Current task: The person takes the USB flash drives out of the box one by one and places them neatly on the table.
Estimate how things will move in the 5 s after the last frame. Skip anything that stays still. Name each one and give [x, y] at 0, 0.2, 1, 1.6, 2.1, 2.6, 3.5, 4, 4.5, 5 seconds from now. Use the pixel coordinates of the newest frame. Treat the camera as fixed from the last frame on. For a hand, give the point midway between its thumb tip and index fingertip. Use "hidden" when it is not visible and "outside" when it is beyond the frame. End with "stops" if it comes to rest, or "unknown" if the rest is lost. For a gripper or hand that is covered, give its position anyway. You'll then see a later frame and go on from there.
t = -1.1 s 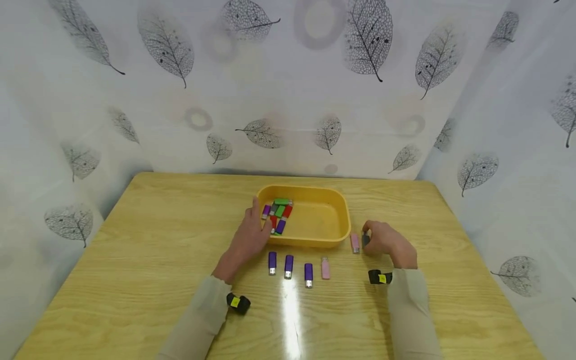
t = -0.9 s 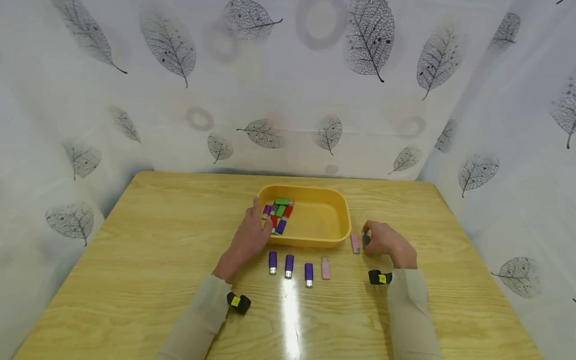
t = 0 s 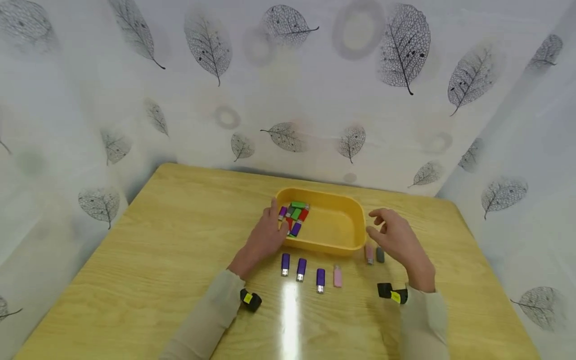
right hand: [369, 224] [343, 228] [331, 230] [333, 231] [332, 230] [331, 232] [327, 237] [317, 230] [310, 232] [303, 233]

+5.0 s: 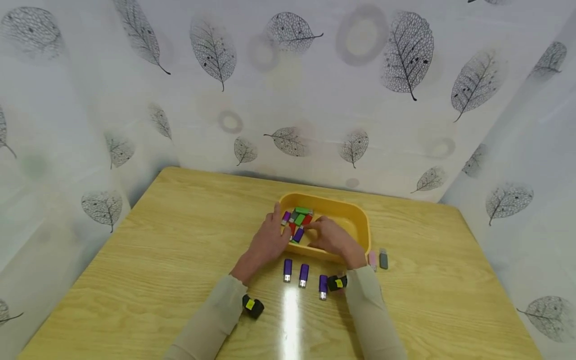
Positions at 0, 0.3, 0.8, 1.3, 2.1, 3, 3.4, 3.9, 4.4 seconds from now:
purple USB flash drive: [299, 235] [300, 236] [306, 237] [307, 237] [306, 236] [312, 237] [315, 237] [318, 237] [321, 237]
right hand: [305, 238] [304, 237] [305, 239] [306, 239] [307, 234] [306, 242] [310, 240] [315, 240] [318, 241]

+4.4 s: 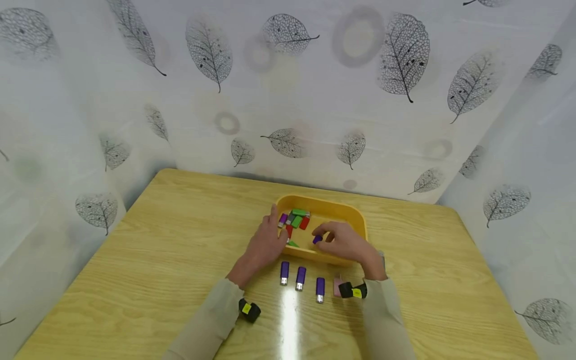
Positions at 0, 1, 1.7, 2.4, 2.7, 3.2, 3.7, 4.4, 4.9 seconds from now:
purple USB flash drive: [318, 239] [322, 251] [331, 272] [342, 290] [344, 290] [352, 291] stops
right hand: [315, 243] [320, 256] [328, 275] [339, 300] [341, 298] [351, 295] [352, 295] [352, 295] [340, 277]

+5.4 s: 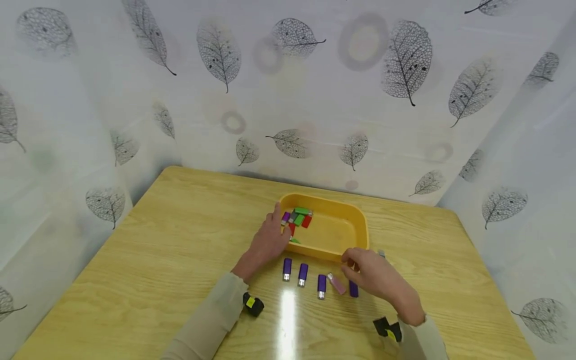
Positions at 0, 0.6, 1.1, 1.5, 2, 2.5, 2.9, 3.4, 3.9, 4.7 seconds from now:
right hand: [342, 268] [344, 264] [346, 262] [347, 261] [334, 249] [302, 231] [302, 236] stops

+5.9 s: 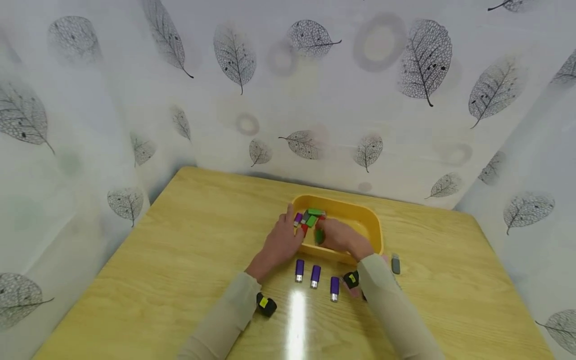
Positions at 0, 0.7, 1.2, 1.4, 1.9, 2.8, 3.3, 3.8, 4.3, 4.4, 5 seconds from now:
green USB flash drive: [320, 236] [323, 235] [325, 231] [327, 227] [330, 234] [323, 250] [312, 260] [306, 272] [305, 276] [305, 276] [300, 288]
right hand: [317, 240] [318, 238] [320, 238] [322, 231] [326, 238] [318, 255] [305, 266] [299, 280] [298, 283] [298, 283] [294, 296]

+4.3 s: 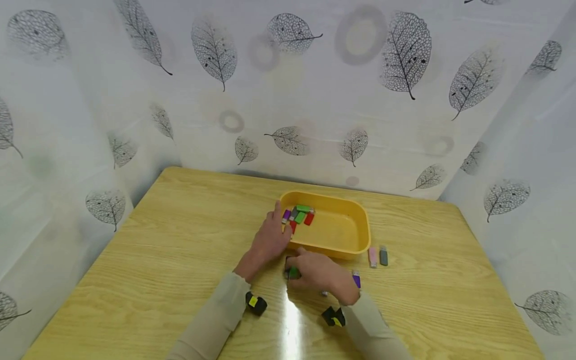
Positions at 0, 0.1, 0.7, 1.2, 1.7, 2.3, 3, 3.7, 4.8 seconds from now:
green USB flash drive: [293, 273] [294, 273] [289, 285] [283, 291] [281, 291] stops
right hand: [287, 280] [287, 280] [284, 293] [278, 299] [275, 296] [277, 296] [288, 260] [326, 238] [323, 242]

